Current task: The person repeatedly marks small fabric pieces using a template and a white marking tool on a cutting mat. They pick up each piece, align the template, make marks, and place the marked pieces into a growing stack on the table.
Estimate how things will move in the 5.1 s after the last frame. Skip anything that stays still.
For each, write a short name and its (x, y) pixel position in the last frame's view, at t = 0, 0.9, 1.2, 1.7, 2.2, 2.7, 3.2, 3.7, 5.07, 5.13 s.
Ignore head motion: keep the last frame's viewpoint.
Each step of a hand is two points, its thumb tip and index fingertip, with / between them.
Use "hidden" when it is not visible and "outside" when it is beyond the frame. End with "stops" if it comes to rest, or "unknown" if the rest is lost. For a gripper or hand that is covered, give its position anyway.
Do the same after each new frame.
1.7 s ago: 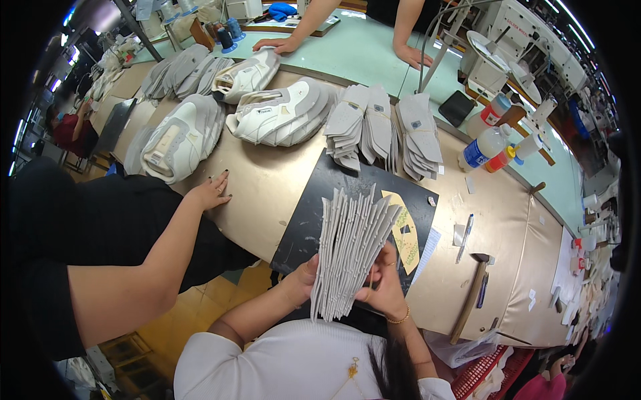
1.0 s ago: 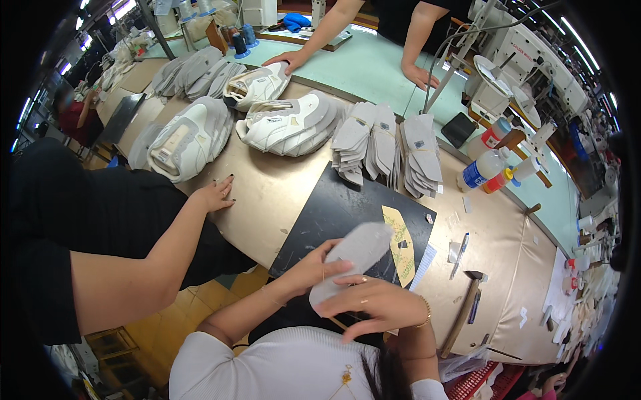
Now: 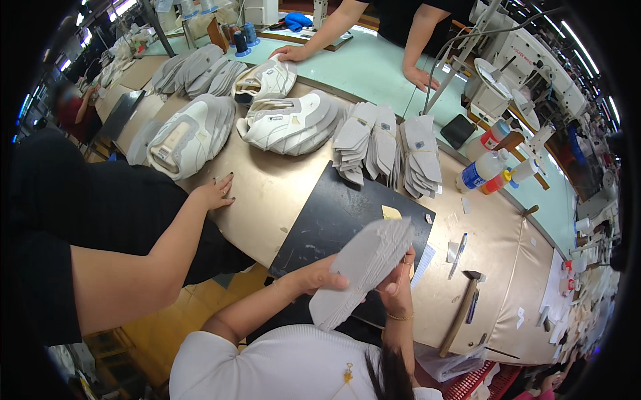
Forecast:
bundle of grey fabric pieces: (361, 270) (338, 253) (331, 234) (327, 229) (328, 225) (320, 229) (315, 233) stops
thin rubber band: (371, 274) (347, 281) (326, 246) hidden hidden hidden (302, 239) stops
left hand: (345, 285)/(369, 260) (338, 263)/(323, 229) (328, 245)/(317, 217) (314, 248)/(306, 212) (333, 245)/(310, 198) (315, 256)/(295, 223) (305, 137)/(284, 113) (269, 96)/(255, 96) (266, 95)/(253, 82) (267, 97)/(252, 86)
right hand: (394, 286)/(403, 236) (352, 313)/(344, 294) (381, 284)/(372, 280) (351, 284)/(346, 278) (322, 285)/(318, 280) (323, 275)/(320, 272) stops

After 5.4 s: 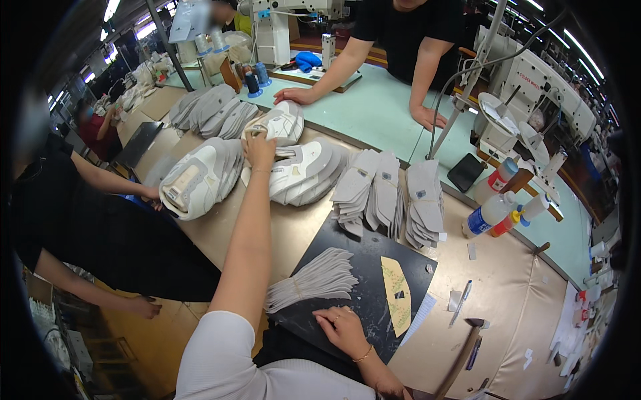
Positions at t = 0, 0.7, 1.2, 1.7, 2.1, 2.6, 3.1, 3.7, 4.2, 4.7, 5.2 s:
bundle of grey fabric pieces: (312, 281) (312, 281) (312, 281) (312, 281) (312, 281) (312, 281) (312, 281) (312, 281) (312, 281) (313, 283) (301, 266)
left hand: (275, 141)/(266, 133) (289, 171)/(282, 154) (294, 175)/(288, 160) (299, 176)/(292, 162) (291, 155)/(280, 142) (287, 155)/(280, 147) (291, 158)/(284, 144) (292, 154)/(267, 129) (293, 147)/(282, 131) (315, 316)/(301, 261) (297, 290)/(289, 253)

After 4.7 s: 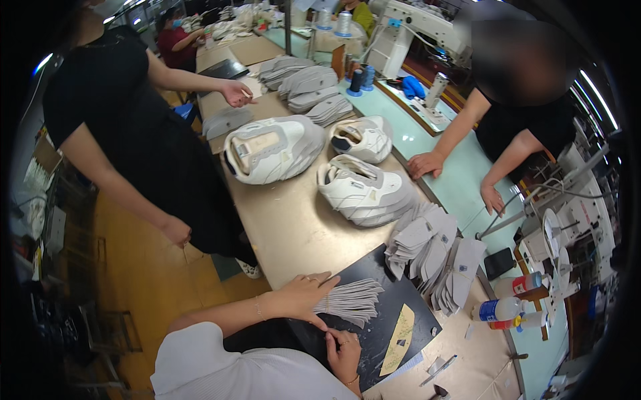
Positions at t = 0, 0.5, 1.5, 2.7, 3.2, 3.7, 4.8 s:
bundle of grey fabric pieces: (340, 299) (343, 282) (252, 125) hidden hidden hidden hidden
bundle of grey fabric pieces: (414, 233) (414, 233) (414, 233) (414, 233) (411, 226) (368, 222) (356, 327)
thin rubber band: hidden hidden hidden (428, 222) (400, 224) (372, 225) (361, 329)
left hand: (322, 326)/(337, 273) (326, 300)/(333, 262) (249, 137)/(244, 126) (387, 212)/(398, 192) (430, 233)/(410, 204) (361, 204)/(383, 218) (358, 298)/(376, 324)
right hand: (327, 334)/(328, 331) (325, 338)/(323, 333) (311, 323)/(312, 316) (326, 320)/(326, 314) (396, 354)/(399, 349) (392, 347)/(398, 349) (401, 357)/(405, 346)

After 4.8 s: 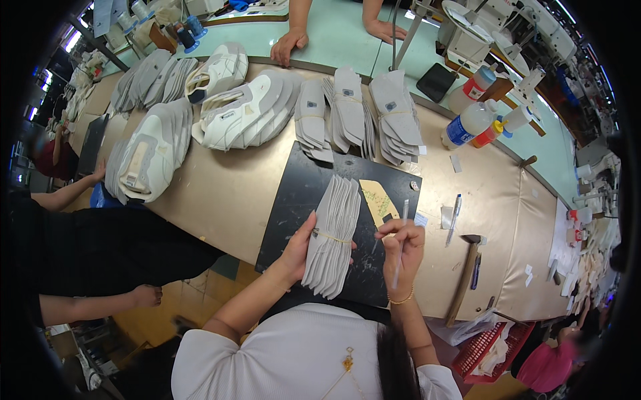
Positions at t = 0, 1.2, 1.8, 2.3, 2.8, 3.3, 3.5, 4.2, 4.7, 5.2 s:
bundle of grey fabric pieces: (332, 237) (341, 261) (332, 226) (338, 227) (321, 241) (331, 242) (335, 241) (346, 241) (359, 186) (352, 185)
yellow template with cutout: (379, 205) (379, 205) (379, 205) (379, 205) (379, 205) (379, 205) (379, 205) (381, 217) (443, 222) (352, 248)
white marking pen: (401, 243) (423, 264) (454, 220) (427, 235) (395, 249) (360, 264) (364, 267) (421, 247) (456, 233) (384, 253)
thin rubber band: (333, 238) (377, 237) (415, 236) (437, 236) stops
left hand: (308, 210)/(348, 221) (333, 269)/(352, 248) (316, 222)/(336, 214) (336, 239)/(326, 204) (309, 268)/(313, 209) (310, 264)/(328, 223) (312, 261)/(327, 217) (331, 261)/(333, 224) (345, 216)/(349, 160) (333, 210)/(335, 169)
right hand: (389, 240)/(385, 225) (406, 232)/(408, 235) (454, 223)/(460, 217) (344, 262)/(364, 220) (346, 260)/(339, 230) (346, 258)/(348, 228) (345, 260)/(351, 227) (378, 217)/(395, 205) (446, 220)/(446, 220) (372, 253)/(369, 241)

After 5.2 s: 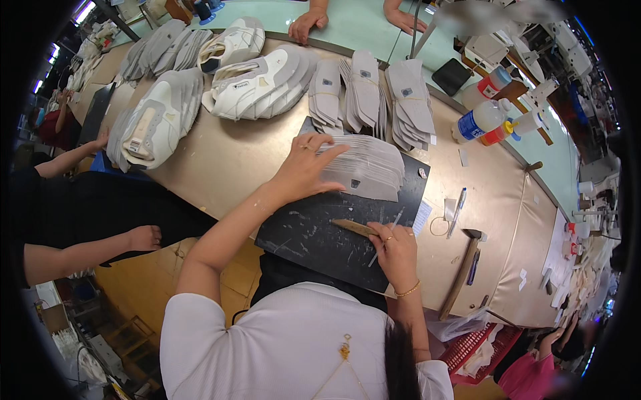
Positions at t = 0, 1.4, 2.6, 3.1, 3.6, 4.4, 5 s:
yellow template with cutout: (356, 228) (342, 234) (352, 235) (345, 234) (341, 234) (348, 236) (240, 178)
white marking pen: (387, 237) (383, 238) (414, 243) (384, 227) (363, 224) (389, 226) (380, 211)
grey fabric piece with logo: (359, 186) (343, 244) hidden hidden hidden hidden (248, 183)
left hand: (338, 189)/(345, 147) (326, 242)/(329, 222) (328, 249)/(335, 233) (328, 249)/(336, 233) (330, 248)/(338, 232) (329, 251)/(336, 237) (233, 197)/(225, 183)
right hand: (374, 236)/(373, 223) (363, 244)/(365, 224) (420, 239)/(414, 228) (358, 224)/(358, 227) (347, 222)/(351, 225) (383, 195)/(385, 183) (378, 193)/(386, 181)

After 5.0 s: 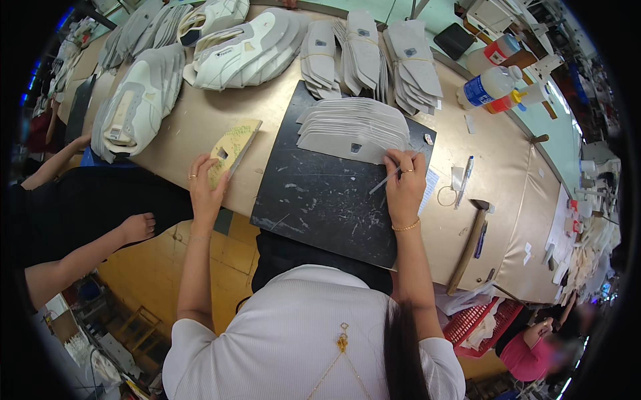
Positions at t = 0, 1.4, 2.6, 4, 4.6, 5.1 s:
yellow template with cutout: (230, 152) (352, 199) (345, 202) (335, 198) (358, 192) (358, 189)
white marking pen: (385, 181) (410, 221) (364, 186) (398, 209) (414, 213) (405, 212)
grey fabric piece with logo: (353, 148) (352, 197) hidden (234, 158) stops
grey fabric piece with logo: hidden (352, 147) (352, 147) (345, 174) (359, 177) (359, 176)
left hand: (225, 173)/(216, 159) (325, 212)/(333, 197) (329, 213)/(336, 196) (311, 215)/(309, 203) (334, 210)/(337, 195) (333, 206)/(339, 189)
right hand: (382, 162)/(390, 148) (408, 188)/(405, 177) (345, 184)/(352, 183) (390, 185)/(392, 180) (410, 183)/(411, 177) (402, 182)/(401, 175)

